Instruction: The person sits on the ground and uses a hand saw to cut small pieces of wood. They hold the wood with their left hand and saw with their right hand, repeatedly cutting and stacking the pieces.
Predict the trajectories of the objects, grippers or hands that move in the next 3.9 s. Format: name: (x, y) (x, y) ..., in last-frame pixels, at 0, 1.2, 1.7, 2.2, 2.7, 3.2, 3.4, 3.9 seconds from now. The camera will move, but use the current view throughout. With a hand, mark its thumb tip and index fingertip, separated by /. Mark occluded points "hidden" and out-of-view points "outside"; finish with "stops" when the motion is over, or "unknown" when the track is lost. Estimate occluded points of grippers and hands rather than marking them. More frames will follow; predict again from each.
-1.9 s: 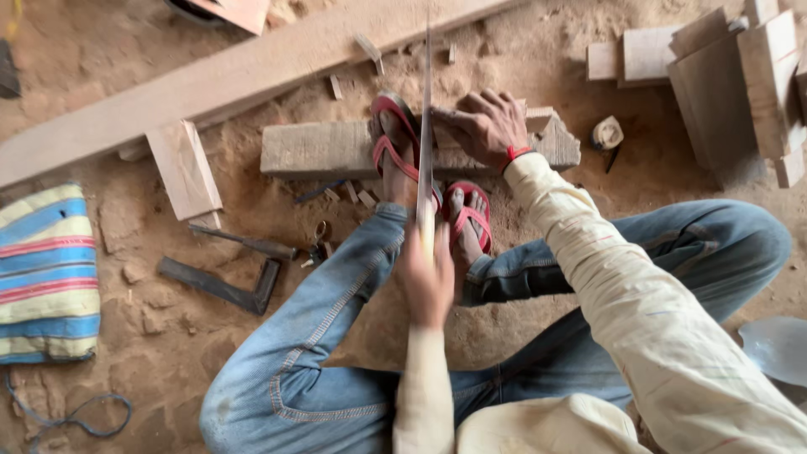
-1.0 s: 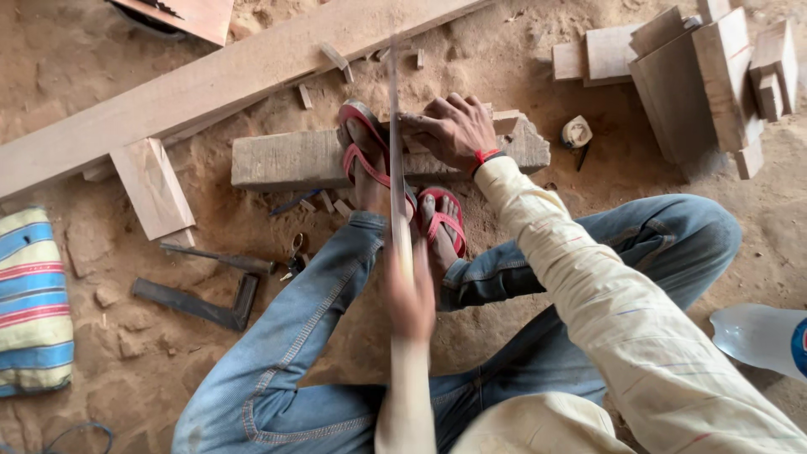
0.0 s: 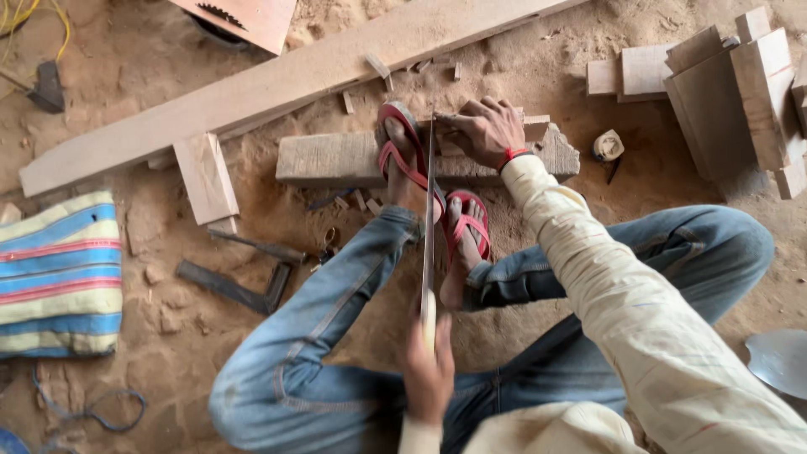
hand saw with cream handle: (430, 240) (388, 232) (381, 235) (370, 239) (381, 232) (367, 246) (372, 245) (400, 240)
wooden block with tenons: (485, 131) (479, 124) (495, 98) (467, 137) (468, 120) (478, 165) (478, 163) (471, 163)
left hand: (445, 321)/(432, 303) (416, 347)/(391, 333) (413, 344)/(395, 329) (408, 354)/(388, 336) (413, 352)/(392, 335) (406, 342)/(385, 325) (410, 338)/(393, 328) (428, 336)/(416, 327)
right hand: (450, 136)/(441, 117) (477, 146)/(460, 80) (537, 61)/(517, 53) (488, 103)/(489, 95) (491, 99)/(493, 81) (486, 142)/(485, 125) (484, 136)/(496, 108) (486, 144)/(477, 128)

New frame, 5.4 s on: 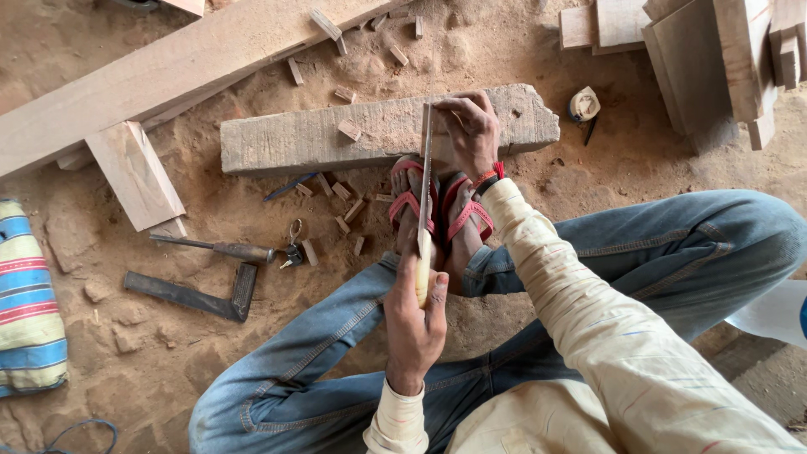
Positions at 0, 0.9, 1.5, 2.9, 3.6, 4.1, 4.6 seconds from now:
hand saw with cream handle: (425, 195) (427, 147) (426, 136) (437, 249) (437, 208) (441, 259) (429, 223)
left hand: (440, 275)/(418, 238) (445, 223)/(420, 191) (440, 216)/(421, 190) (456, 382)/(433, 362) (455, 319)/(446, 300) (453, 377)/(439, 356) (446, 313)/(431, 289)
right hand: (442, 111)/(440, 104) (441, 109)/(438, 103) (442, 108)/(440, 105) (450, 104)/(456, 103) (450, 101)/(456, 99) stops

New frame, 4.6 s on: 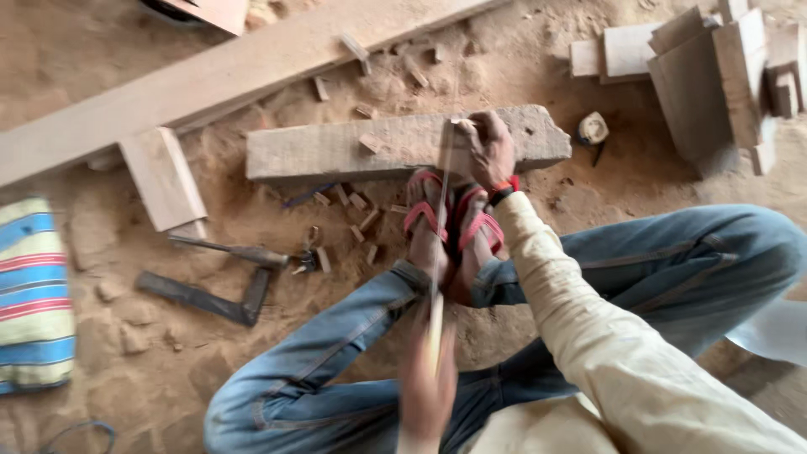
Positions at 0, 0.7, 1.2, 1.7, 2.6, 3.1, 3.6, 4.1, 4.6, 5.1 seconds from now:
hand saw with cream handle: (443, 233) (452, 254) (453, 197) (453, 164) (446, 261) (438, 274) (443, 249) (436, 263) (435, 274) (444, 206)
left hand: (457, 322)/(442, 298) (463, 369)/(444, 340) (460, 295)/(445, 268) (463, 248)/(458, 227) (454, 377)/(440, 347) (448, 404)/(427, 374) (458, 352)/(434, 320) (453, 386)/(420, 339) (452, 415)/(421, 369) (465, 312)/(447, 281)
right hand: (464, 120)/(472, 115) (465, 117)/(472, 115) (466, 116)/(472, 115) (465, 119)/(473, 116) (461, 121)/(470, 118) (458, 125)/(468, 121) (460, 125)/(471, 123) (454, 125)/(456, 121) (455, 134)/(458, 131) (453, 126)/(457, 120)

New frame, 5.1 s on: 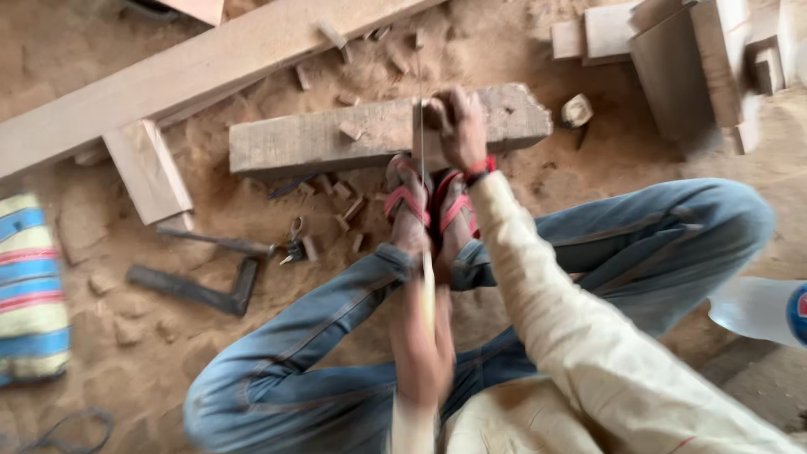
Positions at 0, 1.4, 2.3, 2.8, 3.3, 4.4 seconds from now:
hand saw with cream handle: (422, 189) (310, 248) (341, 213) (350, 226) (383, 209) (403, 97)
wooden block with tenons: (432, 131) (436, 130) (510, 30) (462, 86) (451, 98) (462, 103)
left hand: (444, 294)/(426, 263) (381, 380)/(353, 375) (397, 344)/(369, 334) (400, 337)/(374, 327) (426, 330)/(407, 316) (426, 169)/(408, 160)
right hand: (436, 110)/(440, 105) (425, 124)/(476, 92) (555, 22)/outside (439, 97)/(444, 66) (415, 118)/(417, 78) (429, 114)/(414, 93)

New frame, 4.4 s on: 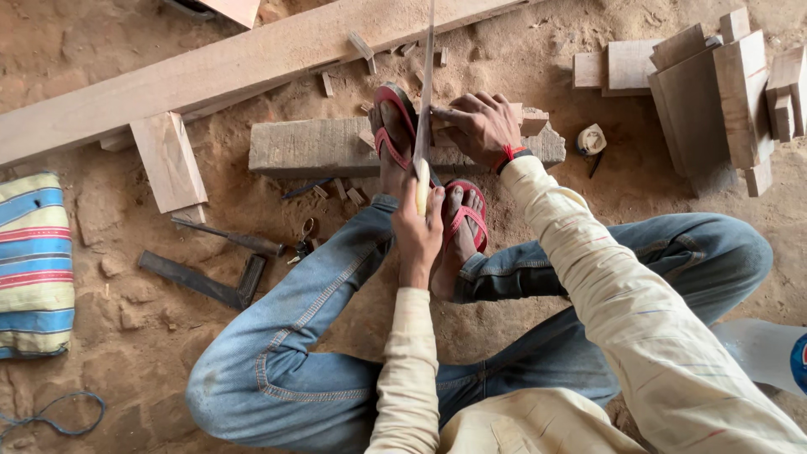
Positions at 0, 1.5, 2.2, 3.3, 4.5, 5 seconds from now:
hand saw with cream handle: (425, 113) (427, 120) (427, 141) (426, 154) (348, 247) (379, 233)
left hand: (441, 185)/(424, 175) (441, 183)/(429, 163) (442, 219)/(430, 195) (439, 223)/(424, 206) (400, 369)/(385, 374) (420, 358)/(394, 340)
right hand: (448, 131)/(435, 110) (443, 132)/(433, 109) (443, 131)/(435, 109) (442, 127)/(437, 108) (508, 133)/(516, 112) (533, 128)/(525, 132)

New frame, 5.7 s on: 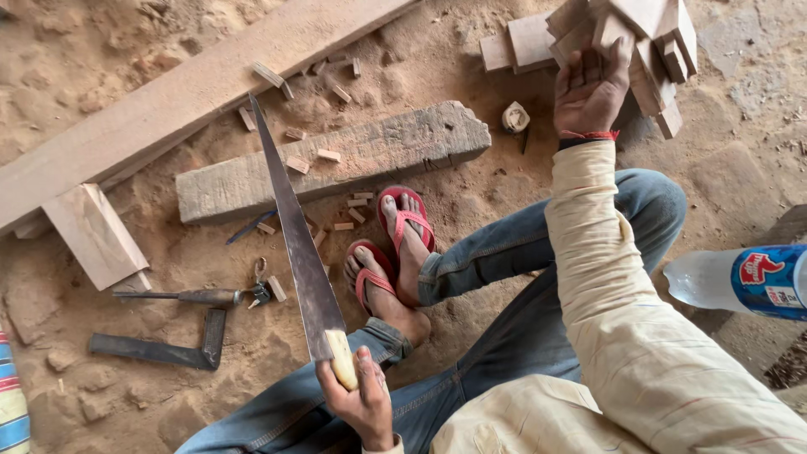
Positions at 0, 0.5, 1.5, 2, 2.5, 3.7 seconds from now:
hand saw with cream handle: (306, 259) (342, 233) (257, 223) (359, 226) (365, 218) (364, 212)
wooden block with tenons: (634, 15) (643, 25) (660, 44) stops
left hand: (366, 351)/(339, 343) (385, 326)/(375, 320) (312, 292)/(289, 278) (351, 305)/(364, 298) (384, 293)/(370, 283) (384, 291)/(370, 279)
right hand: (623, 47)/(606, 42) (600, 46)/(571, 50) (469, 107)/(476, 88) (412, 174)/(406, 157) (350, 161)/(335, 136) (383, 81)/(374, 64)

